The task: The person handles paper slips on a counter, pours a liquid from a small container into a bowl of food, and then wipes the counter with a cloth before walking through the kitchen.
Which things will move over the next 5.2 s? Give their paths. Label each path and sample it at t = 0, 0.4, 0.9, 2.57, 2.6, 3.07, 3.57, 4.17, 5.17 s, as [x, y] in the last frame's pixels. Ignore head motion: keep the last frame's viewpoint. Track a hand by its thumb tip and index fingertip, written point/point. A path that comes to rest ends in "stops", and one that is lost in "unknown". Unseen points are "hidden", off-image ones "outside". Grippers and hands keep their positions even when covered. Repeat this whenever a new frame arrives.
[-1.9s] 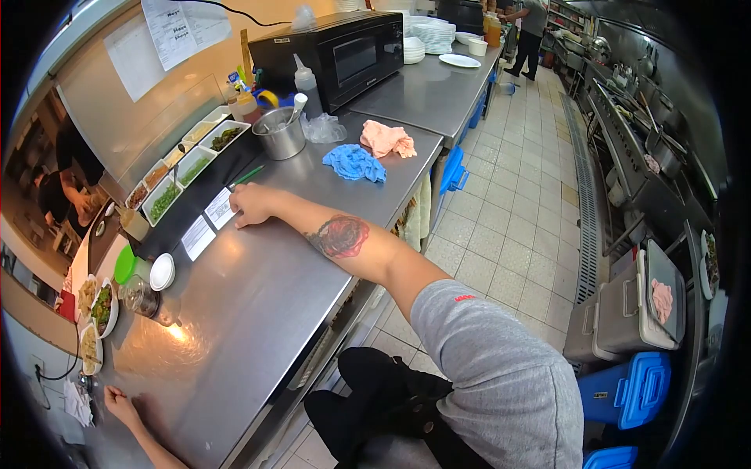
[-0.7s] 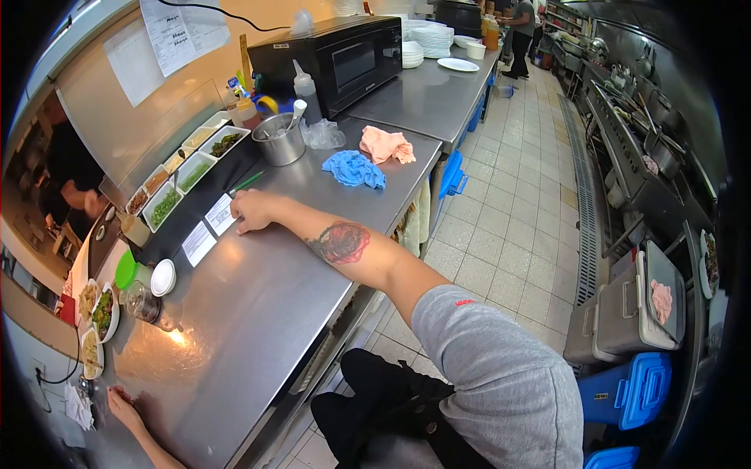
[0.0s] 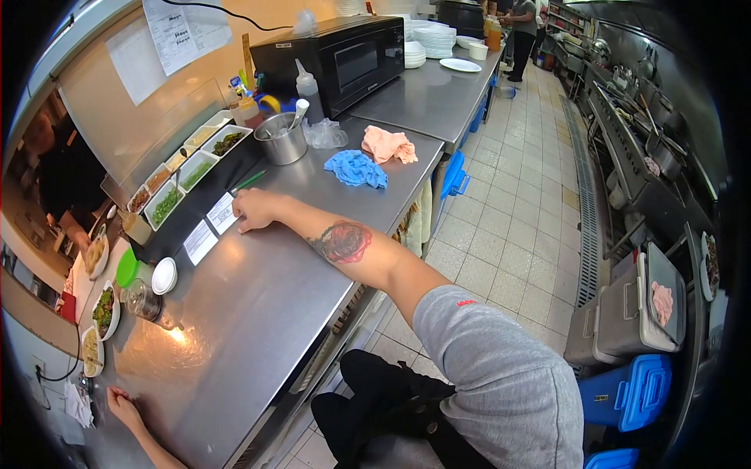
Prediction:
right hand: [242, 232]/[239, 215] [242, 232]/[239, 215] [237, 223]/[229, 198] [272, 250]/[279, 248] [271, 252]/[278, 249] unknown

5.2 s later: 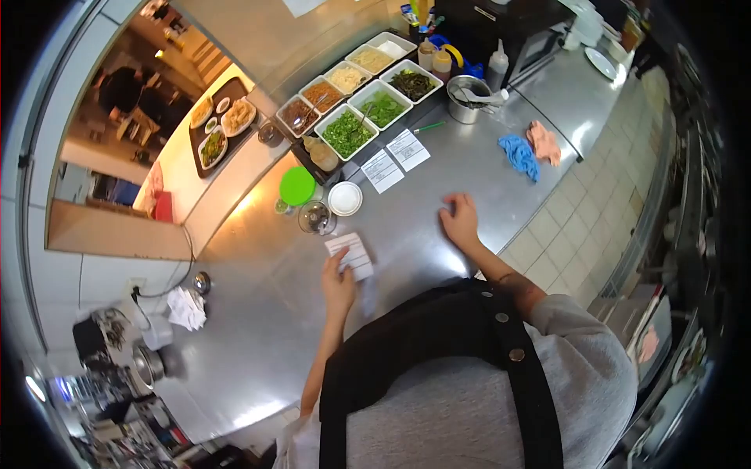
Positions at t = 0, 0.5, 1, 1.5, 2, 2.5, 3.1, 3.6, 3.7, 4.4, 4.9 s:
white printed order slip: [408, 150] [411, 147] [422, 140] stops
white printed order slip: [383, 171] [383, 171] [380, 172] [397, 159] stops
white printed order slip: [350, 256] [377, 225] [378, 223] [387, 199] [375, 179] stops
left hand: [346, 268]/[346, 249] [393, 240]/[379, 223] [391, 240]/[383, 226] [397, 217]/[391, 202] [390, 196]/[377, 182] [387, 197]/[372, 182] [387, 197]/[370, 184] [387, 199]/[372, 186] [386, 205]/[373, 193] [295, 235]/[308, 227] [284, 189]/[277, 190]
right hand: [446, 210]/[449, 201] [427, 160]/[418, 146] [395, 174]/[384, 159] [407, 170]/[397, 162] [401, 169]/[387, 155] [397, 170]/[383, 152] [384, 189]/[369, 172] [384, 185]/[370, 169] [390, 183]/[376, 166] [463, 188]/[458, 168] [463, 187]/[458, 167]

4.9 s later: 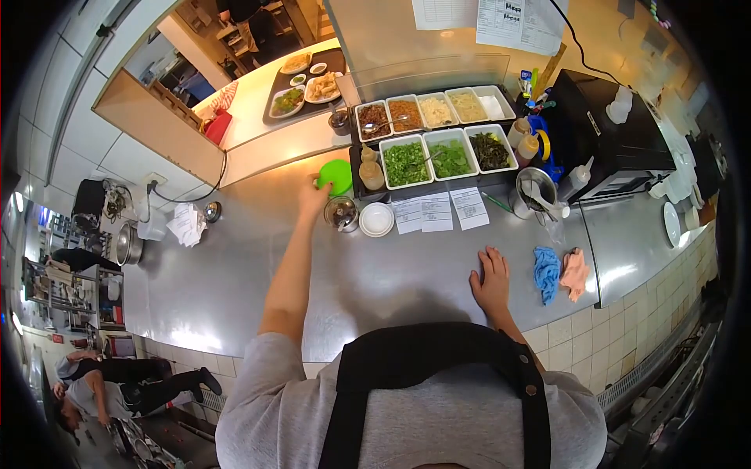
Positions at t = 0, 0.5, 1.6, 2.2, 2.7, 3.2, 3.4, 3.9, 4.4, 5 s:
clear container with green lid: [336, 178] [336, 150] stops
stack of small white saucers: [377, 219] [377, 219] [381, 217] [351, 210] stops
blue cloth: [547, 273] [547, 273] [547, 273] [547, 273] [546, 260] [522, 238] [518, 245] [527, 299] [592, 235] [635, 244]
left hand: [324, 181]/[318, 177] [317, 162]/[309, 156] [395, 230]/[366, 200] [367, 221]/[337, 196] [370, 252]/[347, 234] [375, 252]/[361, 237] [376, 252]/[365, 240] [375, 254]/[368, 247] [447, 293]/[438, 273] [502, 298]/[495, 284]

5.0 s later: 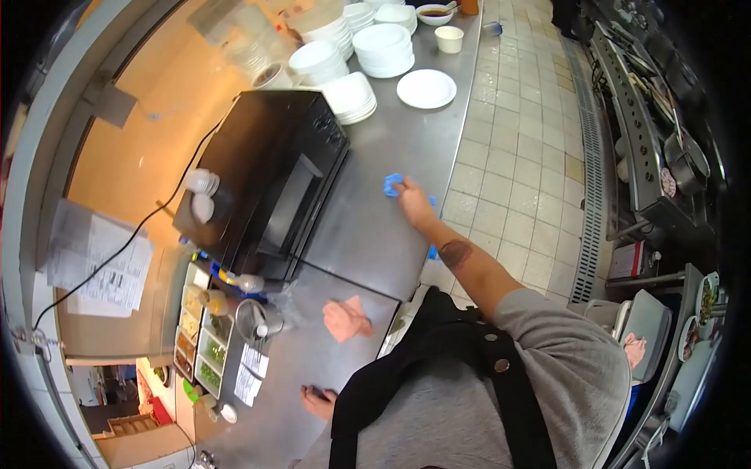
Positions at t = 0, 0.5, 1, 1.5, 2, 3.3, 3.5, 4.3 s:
blue cloth: [395, 185] [433, 123] [464, 96] [456, 68] [462, 153] hidden hidden [362, 233]
left hand: [322, 390]/[309, 386] [362, 297]/[354, 297] [370, 345]/[375, 350] [532, 286]/[533, 291] [533, 301]/[535, 304] [454, 456]/[453, 454] [442, 466]/[443, 465] outside
right hand: [399, 196]/[392, 186] [441, 124]/[436, 116] [473, 94]/[465, 90] [465, 67]/[459, 62] [476, 146]/[469, 145] [272, 426]/[259, 428] [291, 432]/[279, 433] [305, 448]/[272, 435]

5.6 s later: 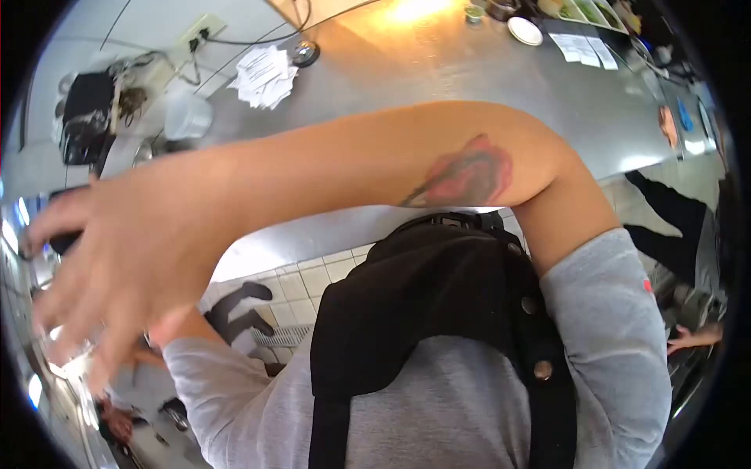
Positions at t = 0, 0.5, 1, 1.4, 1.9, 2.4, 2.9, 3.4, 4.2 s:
long curled order slips: hidden hidden hidden [213, 140] [416, 138] [532, 131] [527, 133] [521, 154] [514, 164]
bamboo dumpling steamer on white plate: [644, 101] [644, 101] [644, 101] [644, 101] [651, 111] [638, 115] [546, 78] stops
squeeze bottle of tan sauce: [549, 0] [549, 0] [549, 0] [549, 0] [549, 0] [549, 0] [549, 0] outside [579, 37]
left hand: [77, 194]/[79, 211] [60, 115]/[58, 132] [66, 155]/[64, 159] [193, 157]/[187, 147] [414, 146]/[408, 129] [521, 130]/[519, 115] [520, 142]/[517, 127] [514, 162]/[509, 147] [506, 171]/[502, 156]
right hand: [145, 324]/[106, 356] [484, 210]/[493, 167] [492, 207]/[489, 157] [541, 154]/[534, 140] [653, 141]/[648, 137] [646, 140]/[645, 129] [579, 66]/[575, 56] [554, 5]/outside [568, 53]/[557, 48]

